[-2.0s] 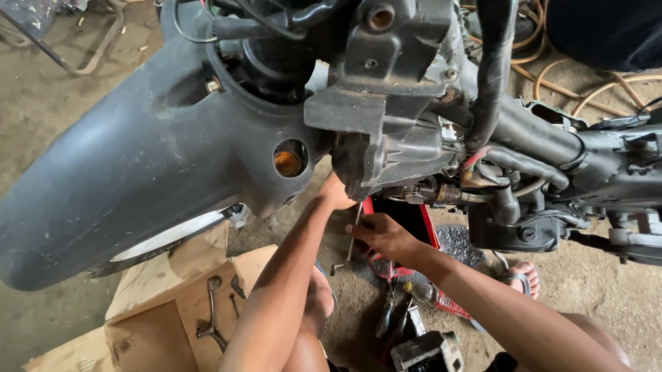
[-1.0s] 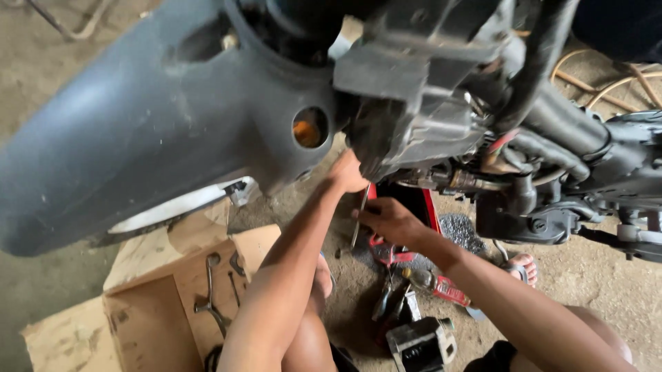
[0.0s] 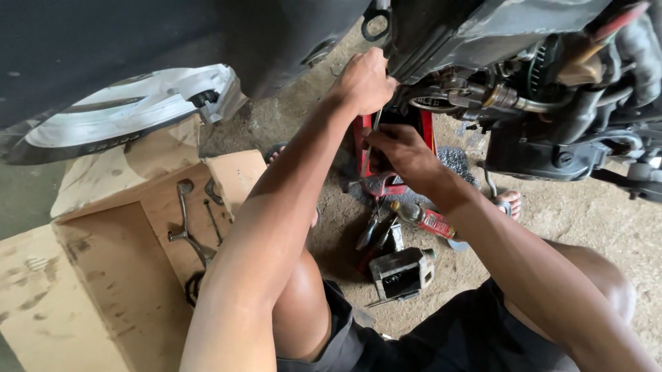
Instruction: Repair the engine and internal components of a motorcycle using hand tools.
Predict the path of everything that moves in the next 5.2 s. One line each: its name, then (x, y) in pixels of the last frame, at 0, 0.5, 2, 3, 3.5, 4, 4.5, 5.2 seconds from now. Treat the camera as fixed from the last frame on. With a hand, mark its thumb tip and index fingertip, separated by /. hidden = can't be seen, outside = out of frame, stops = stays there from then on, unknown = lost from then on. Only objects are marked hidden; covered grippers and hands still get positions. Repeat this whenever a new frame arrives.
silver offset ring wrench: (375, 124) (376, 124) (405, 123) (395, 107) (398, 103) (388, 109) (385, 120) (391, 118)
left hand: (388, 83)/(381, 81) (391, 86)/(386, 77) (407, 78)/(404, 76) (407, 61)/(398, 45) (410, 53)/(400, 19) (396, 67)/(389, 45) (394, 58)/(389, 28) (391, 65)/(383, 27)
right hand: (366, 133)/(367, 147) (362, 139)/(363, 151) (402, 132)/(393, 133) (393, 130)/(385, 129) (400, 113)/(387, 122) (371, 139)/(376, 147) (381, 166)/(379, 172) (386, 167)/(386, 174)

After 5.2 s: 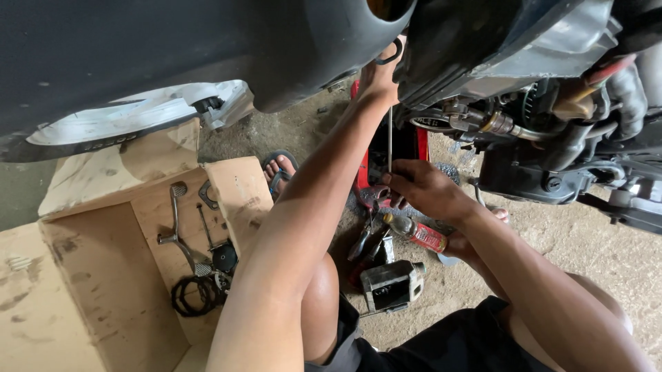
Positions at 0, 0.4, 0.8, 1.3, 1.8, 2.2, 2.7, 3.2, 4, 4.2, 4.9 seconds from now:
silver offset ring wrench: (390, 134) (391, 134) (396, 132) (395, 136) (400, 136) (398, 138) (398, 139) (398, 138) (401, 128) (391, 131) (376, 127)
left hand: (391, 82)/(385, 46) (397, 81)/(384, 47) (383, 81)/(387, 65) (403, 53)/(399, 33) (386, 54)/(389, 55) (383, 41)/(389, 35) (388, 47)/(404, 46) (399, 77)/(391, 33) (396, 59)/(395, 56) (399, 77)/(394, 60) (391, 82)/(391, 77)
right hand: (385, 182)/(385, 189) (386, 180)/(389, 190) (391, 172)/(387, 177) (391, 179)/(390, 187) (394, 179)/(392, 185) (394, 181)/(393, 187) (395, 179)/(396, 188) (393, 177)/(392, 184) (409, 128)/(398, 143) (384, 147)/(381, 150) (384, 183)/(377, 164)

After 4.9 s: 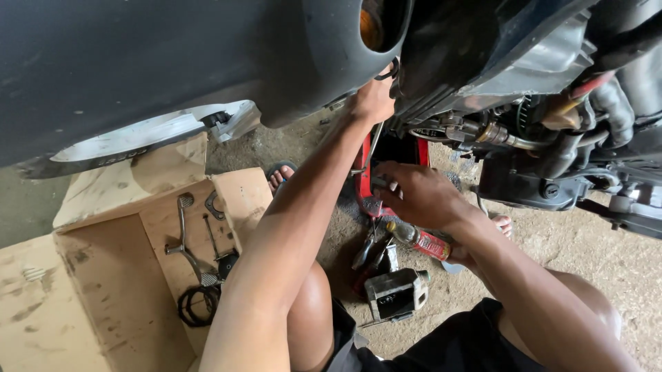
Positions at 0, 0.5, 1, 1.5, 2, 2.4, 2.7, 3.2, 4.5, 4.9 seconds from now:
silver offset ring wrench: (378, 132) (391, 133) (384, 138) (376, 143) (398, 140) (374, 138) (378, 140) (385, 142) stops
left hand: (392, 88)/(393, 83) (392, 58)/(404, 61) (400, 91)/(395, 80) (389, 102)/(373, 71) (383, 103)/(372, 79) (386, 97)/(377, 76) (390, 88)/(382, 72) (384, 93)/(380, 87) (400, 92)/(393, 78) (398, 86)/(394, 87)
right hand: (385, 191)/(378, 172) (387, 193)/(381, 171) (384, 197)/(377, 180) (387, 200)/(379, 178) (387, 201)/(379, 183) (386, 203)/(378, 183) (387, 202)/(378, 181) (385, 202)/(377, 184) (383, 205)/(379, 188) (385, 207)/(384, 192)

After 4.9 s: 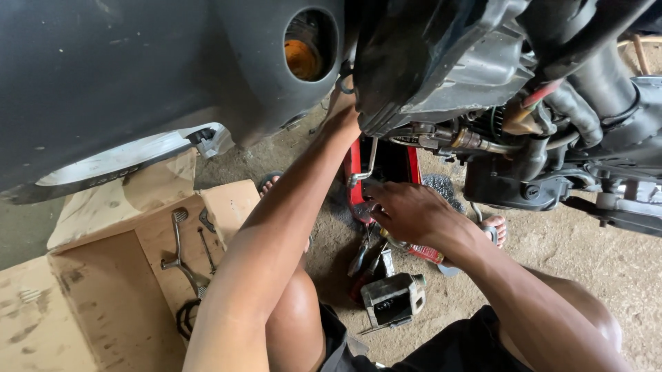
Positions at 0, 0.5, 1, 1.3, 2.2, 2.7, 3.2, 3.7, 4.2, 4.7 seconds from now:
silver offset ring wrench: (373, 148) (355, 154) (357, 151) (366, 150) (350, 154) (352, 146) (365, 147) (341, 165) (353, 145) (350, 149)
left hand: (382, 93)/(380, 94) (371, 106)/(373, 103) (367, 103)/(367, 93) (359, 83)/(364, 93) (361, 109)/(359, 104) (364, 116)/(364, 113) (365, 115)/(365, 114) (364, 108)/(363, 108) (357, 109)/(353, 93) (355, 124)/(353, 108)

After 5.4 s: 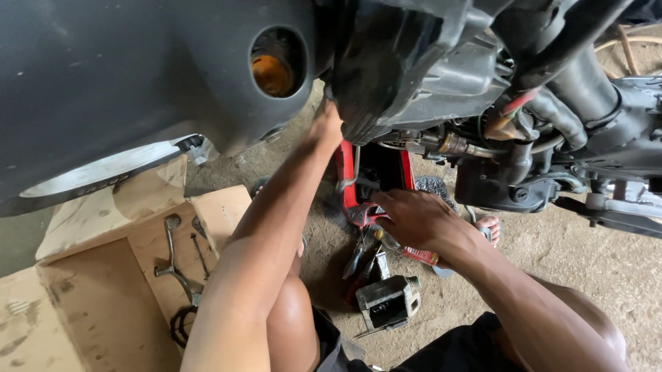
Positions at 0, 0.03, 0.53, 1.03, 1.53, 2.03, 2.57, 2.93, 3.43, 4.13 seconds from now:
silver offset ring wrench: (357, 156) (355, 158) (333, 170) (361, 180) (355, 187) (341, 188) (349, 190) (343, 197) (358, 184) (354, 189)
left hand: (356, 127)/(355, 112) (355, 128)/(354, 112) (347, 124)/(344, 120) (365, 125)/(361, 131) (380, 122)/(368, 136) (372, 126)/(355, 144) (370, 132)/(354, 132) (359, 138)/(351, 147) (365, 126)/(359, 136) (360, 128)/(358, 134)
right hand: (379, 220)/(373, 199) (377, 220)/(373, 199) (369, 225)/(364, 204) (372, 190)/(360, 199) (367, 203)/(357, 207) (362, 248)/(358, 227) (367, 249)/(359, 226) (374, 251)/(365, 231) (373, 259)/(359, 224) (369, 260)/(360, 225)

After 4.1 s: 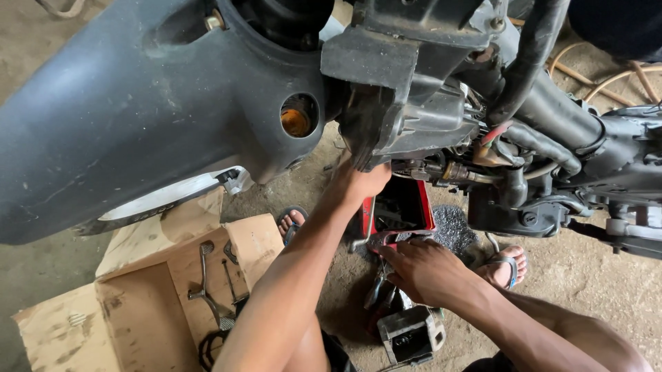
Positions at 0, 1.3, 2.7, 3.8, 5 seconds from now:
silver offset ring wrench: (372, 210) (365, 200) (364, 208) (356, 209) (376, 210)
left hand: (378, 154)/(375, 159) (371, 167)/(368, 167) (385, 154)/(375, 142) (375, 164)/(367, 161) (391, 155)/(384, 163)

